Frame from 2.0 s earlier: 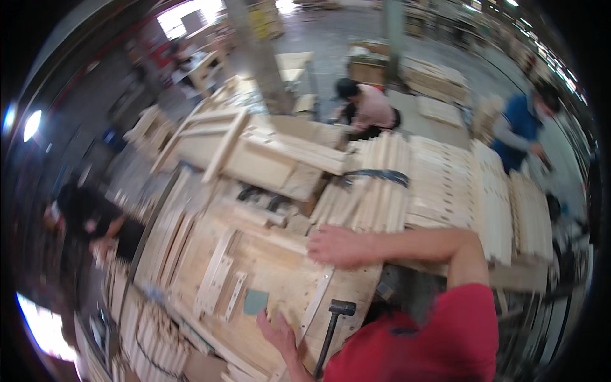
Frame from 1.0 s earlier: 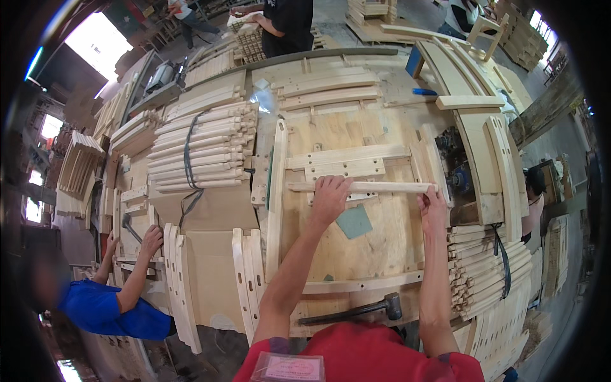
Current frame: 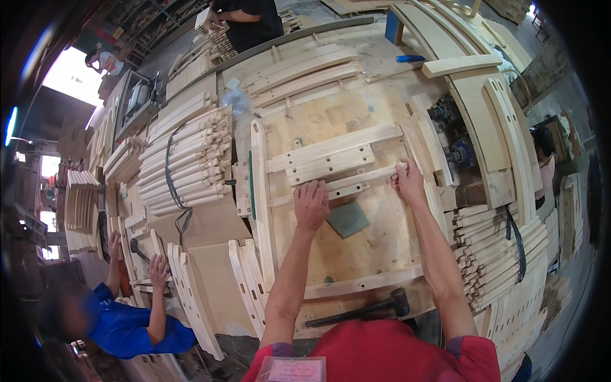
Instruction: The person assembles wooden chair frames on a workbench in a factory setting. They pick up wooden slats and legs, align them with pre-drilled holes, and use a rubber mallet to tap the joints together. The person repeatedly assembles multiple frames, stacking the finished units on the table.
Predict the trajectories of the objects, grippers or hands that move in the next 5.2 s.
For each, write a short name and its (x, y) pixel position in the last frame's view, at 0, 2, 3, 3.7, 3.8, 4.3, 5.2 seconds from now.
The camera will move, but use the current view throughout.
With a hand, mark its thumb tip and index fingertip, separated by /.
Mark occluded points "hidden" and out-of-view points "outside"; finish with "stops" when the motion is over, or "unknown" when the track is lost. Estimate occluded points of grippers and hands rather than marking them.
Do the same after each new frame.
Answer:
flat wooden slat with holes: (331, 148) (325, 141) (330, 140) (330, 140) (330, 140) (318, 140) (321, 136)
short wooden chair leg: (425, 179) (417, 163) (418, 167) (413, 171) (414, 170) (417, 167) (411, 165)
left hand: (325, 191)/(324, 180) (379, 138)/(366, 120) (395, 170)/(393, 160) (381, 155)/(376, 138) (352, 138)/(342, 123) (340, 136)/(329, 132) (335, 138)/(325, 136)
right hand: (398, 164)/(398, 159) (418, 205)/(429, 193) (417, 204)/(432, 195) (412, 207)/(427, 196) (409, 207)/(423, 195) (412, 207)/(424, 198) (416, 195)/(430, 183)

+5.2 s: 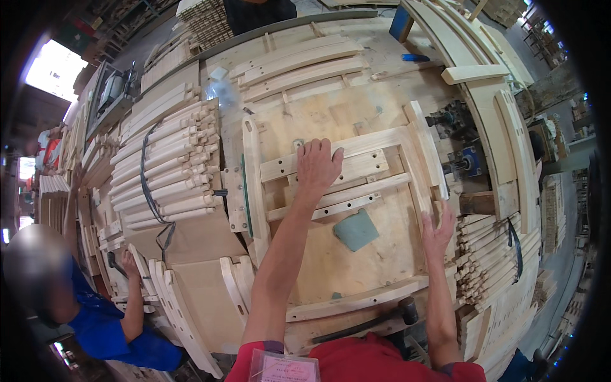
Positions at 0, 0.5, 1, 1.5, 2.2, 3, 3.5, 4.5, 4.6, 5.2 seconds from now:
flat wooden slat with holes: (332, 151) (327, 153) (321, 156) (322, 154) (328, 153) (318, 156) (324, 154) stops
long curved slotted wooden leg: (257, 196) (259, 196) (263, 203) (260, 202) (257, 203) (260, 212) stops
green square pad: (356, 230) (356, 230) (356, 230) (356, 230) (356, 230) (365, 233) (351, 249) (237, 164) (238, 164) (238, 158)
left hand: (340, 150)/(328, 147) (278, 256)/(254, 250) (284, 264)/(266, 261) (281, 263)/(257, 257) (276, 261)/(252, 254) (367, 246)/(356, 225) (347, 257)/(341, 251) (240, 173)/(232, 171) (241, 173)/(234, 171) (245, 168)/(237, 166)
right hand: (425, 212)/(439, 199) (316, 150)/(329, 139) (324, 135)/(333, 141) (325, 136)/(329, 142) (322, 138)/(328, 141) (323, 137)/(330, 143) (316, 138)/(324, 142) (319, 138)/(326, 143) stops

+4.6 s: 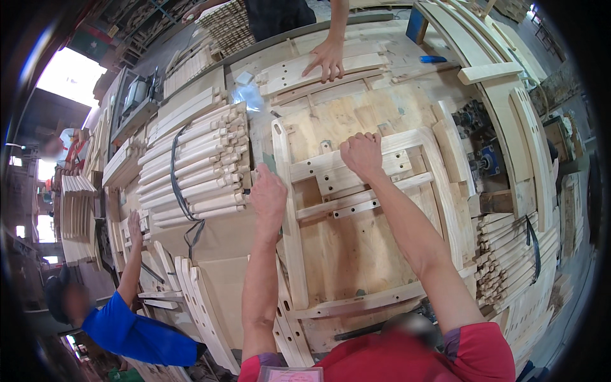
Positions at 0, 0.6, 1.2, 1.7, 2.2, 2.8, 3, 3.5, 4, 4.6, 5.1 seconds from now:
green square pad: (269, 166) (268, 161) (267, 157) (269, 155) (267, 158) (273, 195) (274, 195) (274, 195) (275, 194) (273, 170) (271, 169)
left hand: (273, 174)/(266, 173) (276, 170)/(268, 168) (276, 176)/(269, 172) (276, 175)/(271, 172) (276, 176)/(270, 171) (279, 211)/(272, 203) (278, 211)/(271, 205) (276, 211)/(269, 206) (280, 211)/(273, 205) (275, 182)/(266, 177) (273, 182)/(265, 177)

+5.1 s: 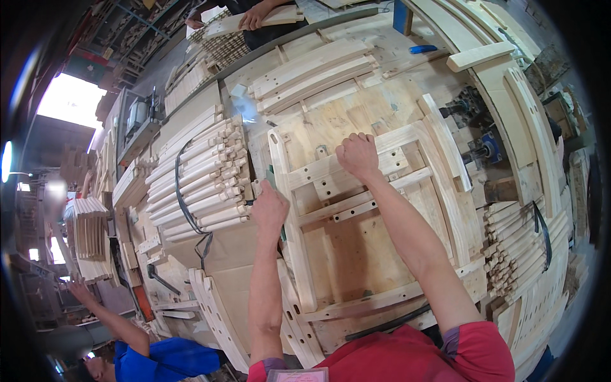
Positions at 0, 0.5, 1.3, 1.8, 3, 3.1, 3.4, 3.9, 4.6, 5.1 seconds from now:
round wooden dowel: (364, 197) (364, 197) (369, 191) (474, 82) hidden hidden hidden hidden hidden hidden
flat wooden slat with holes: (349, 157) (351, 153) (355, 153) (488, 35) hidden hidden hidden hidden hidden hidden
short wooden chair leg: (442, 181) (442, 181) (449, 183) (541, 174) hidden hidden hidden hidden hidden hidden
long curved slotted wooden leg: (291, 218) (291, 218) (293, 228) (372, 97) hidden hidden hidden hidden hidden hidden
green square pad: (270, 180) (267, 183) (351, 122) stops
long curved slotted wooden leg: hidden hidden (289, 289) (289, 289) (289, 289) (289, 289) (303, 281) (274, 247) (285, 179) (270, 188)
short wooden chair leg: hidden hidden (527, 131) (527, 131) (527, 131) (527, 131) (549, 133) (513, 134) (444, 142) (447, 161)
left hand: (276, 190)/(268, 186) (278, 194)/(271, 188) (312, 268)/(292, 265) (282, 165)/(251, 141) (316, 327)/(298, 324) (298, 335)/(281, 334) (307, 354)/(303, 351) (316, 336)/(297, 329) (306, 238)/(286, 237) (298, 236)/(272, 231)
right hand: (343, 145)/(348, 148) (344, 144)/(349, 146) (446, 217)/(456, 196) (532, 159)/(526, 162) (524, 99)/(530, 87) (546, 146)/(550, 132) (538, 147)/(534, 147) (536, 171)/(536, 157) (454, 192)/(465, 177) (470, 211)/(478, 196)

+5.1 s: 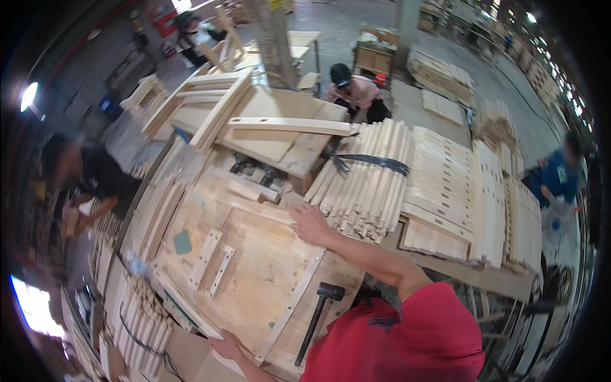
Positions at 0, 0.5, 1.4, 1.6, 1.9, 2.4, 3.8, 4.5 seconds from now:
short wooden chair leg: (263, 210) (265, 208) (265, 208) (265, 208) (265, 208) (265, 208) (242, 213) (204, 239)
round wooden dowel: hidden (387, 186) (226, 282) (226, 257) (224, 266) stops
left hand: (220, 328)/(206, 336) (219, 330)/(210, 336) (216, 303)/(209, 305) (224, 325)/(206, 329) (227, 330)/(212, 331) (228, 329)/(211, 330) (234, 273)/(217, 267) (238, 269)/(223, 268)
right hand: (294, 224)/(292, 209) (373, 205)/(381, 201) (240, 283)/(229, 275) (231, 261)/(222, 259) (226, 269)/(222, 269) (217, 301)/(209, 299) (282, 229)/(282, 212) (170, 212)/(153, 201)

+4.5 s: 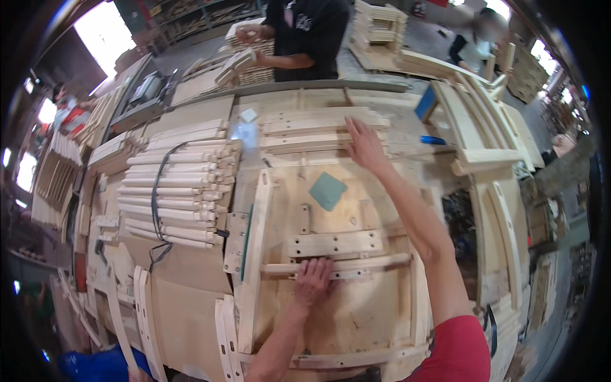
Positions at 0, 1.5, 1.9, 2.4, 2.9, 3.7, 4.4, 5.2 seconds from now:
short wooden chair leg: (419, 291) (419, 291) (419, 291) (432, 259) (432, 266) (424, 268) (432, 272) (423, 276)
round wooden dowel: (338, 265) (324, 264) (340, 264) stops
flat wooden slat with holes: (325, 126) (328, 214) (335, 218) (336, 217) (335, 221) stops
left hand: (343, 278)/(330, 260) (340, 276)/(326, 256) (339, 264)/(330, 243) (365, 211)/(360, 202) (370, 218)/(365, 210) (386, 262)/(377, 249) stops
right hand: (348, 145)/(349, 116) (329, 224)/(331, 210) (366, 242)/(374, 227) (411, 292)/(429, 279) (409, 295)/(427, 281) (411, 294)/(428, 285) (408, 294)/(425, 286) (402, 296)/(416, 291)

